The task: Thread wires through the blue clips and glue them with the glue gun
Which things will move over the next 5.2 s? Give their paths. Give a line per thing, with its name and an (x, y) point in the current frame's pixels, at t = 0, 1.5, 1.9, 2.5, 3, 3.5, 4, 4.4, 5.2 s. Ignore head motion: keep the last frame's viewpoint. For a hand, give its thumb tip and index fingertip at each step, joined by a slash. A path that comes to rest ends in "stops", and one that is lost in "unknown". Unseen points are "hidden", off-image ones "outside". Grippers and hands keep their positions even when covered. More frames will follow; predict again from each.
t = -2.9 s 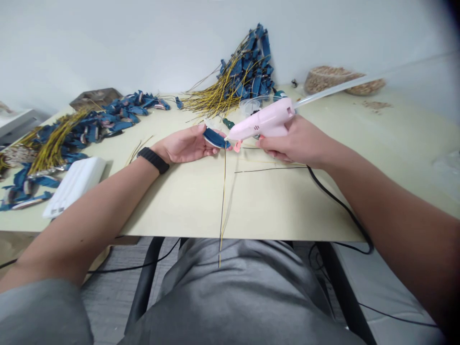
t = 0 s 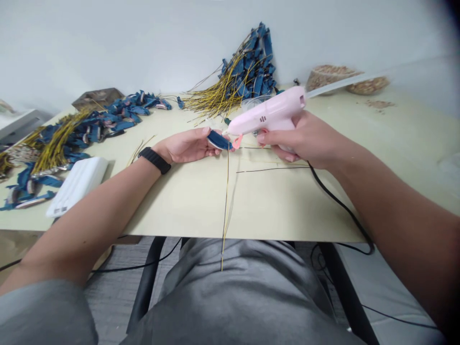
pink hot glue gun: (275, 112) (391, 133) stops
blue clip with attached wire: (219, 141) (201, 155) (199, 160) (203, 169) (207, 170) (223, 167) (226, 165) (224, 170) (223, 172)
thin yellow and black wire: hidden (131, 153) (131, 153) (131, 153) (131, 153) (131, 153) (133, 157) (122, 157) (169, 165)
left hand: (213, 129)/(225, 140) (179, 140)/(211, 159) (177, 152)/(213, 160) (191, 151)/(227, 170) (199, 145)/(229, 164) (194, 125)/(189, 135) (155, 140)/(149, 138) (155, 122)/(153, 121) (211, 158)/(211, 162)

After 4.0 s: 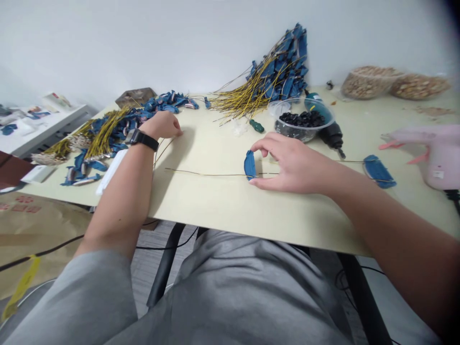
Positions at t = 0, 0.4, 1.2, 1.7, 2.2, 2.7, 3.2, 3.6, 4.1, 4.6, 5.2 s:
thin yellow and black wire: (162, 150) (158, 149) (201, 159) (206, 166) (205, 170) (205, 172) (205, 175) (205, 174) (200, 169) stops
left hand: (181, 136)/(176, 134) (185, 120)/(184, 119) (235, 157)/(234, 161) (236, 161)/(236, 165) (235, 166)/(234, 170) (237, 165)/(234, 171) (239, 166)/(232, 172) (241, 170)/(236, 172) (240, 169)/(235, 173) (241, 164)/(231, 172) (241, 165)/(232, 172)
right hand: (251, 182)/(248, 158) (248, 185)/(243, 159) (246, 170)/(246, 155) (251, 159)/(253, 163) (249, 159)/(252, 165) (248, 159)/(252, 165) (248, 159)/(251, 165) (247, 160)/(252, 165) (248, 160)/(251, 164) (251, 160)/(252, 163) (253, 162)/(253, 165)

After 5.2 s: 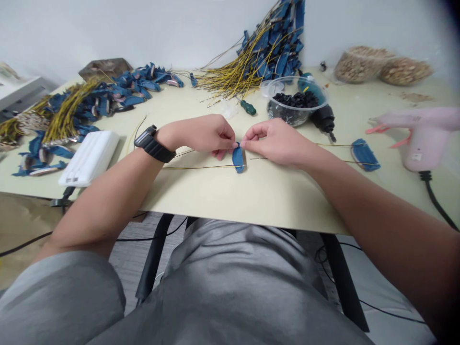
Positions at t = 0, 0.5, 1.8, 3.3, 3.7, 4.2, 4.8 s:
left hand: (231, 150)/(221, 157) (233, 154)/(226, 158) (233, 153)/(235, 146) (236, 150)/(235, 152) stops

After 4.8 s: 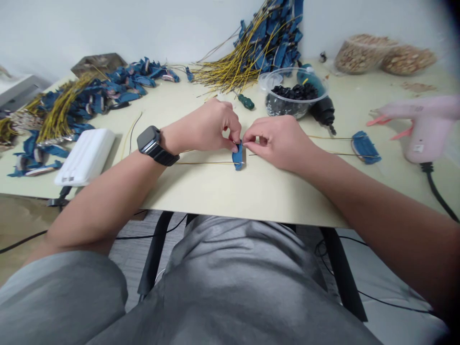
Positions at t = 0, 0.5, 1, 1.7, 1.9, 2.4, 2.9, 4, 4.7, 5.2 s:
blue clip with attached wire: (239, 155) (237, 155) (238, 154) (237, 155) (237, 155) (241, 155) (245, 156) (243, 123) stops
thin yellow and black wire: (188, 150) (188, 151) (188, 151) (188, 151) (188, 151) (192, 151) (202, 168) (221, 172) (215, 169) (216, 169)
left hand: (233, 146)/(235, 147) (235, 146)/(233, 149) (232, 146)/(230, 150) (236, 146)/(239, 139) (235, 147)/(239, 141) (235, 148)/(238, 142) (226, 96)/(220, 102) (242, 100)/(255, 140) (247, 103)/(248, 128) (246, 103)/(247, 133)
right hand: (246, 142)/(244, 149) (247, 143)/(245, 152) (248, 143)/(243, 152) (243, 141)/(243, 147) (246, 139)/(244, 145) (244, 140)/(252, 151) (250, 153)/(248, 156) (253, 122)/(248, 129) (249, 121)/(239, 120) (250, 120)/(244, 123)

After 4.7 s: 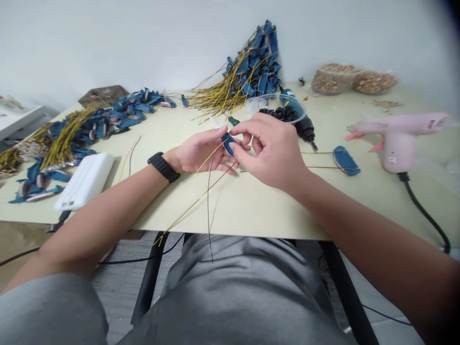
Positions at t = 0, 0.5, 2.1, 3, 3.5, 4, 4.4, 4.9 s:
pink hot glue gun: (400, 131) (400, 131) (401, 132) (330, 117) (287, 107) stops
thin yellow and black wire: (208, 188) (209, 188) (217, 185) (222, 187) (224, 189) (223, 190) (223, 185) (220, 187)
left hand: (232, 130)/(237, 149) (231, 130)/(236, 152) (219, 124)/(242, 143) (219, 122)/(240, 143) (224, 124)/(240, 146) stops
right hand: (236, 143)/(228, 142) (238, 142)/(233, 145) (395, 154)/(413, 161) unknown

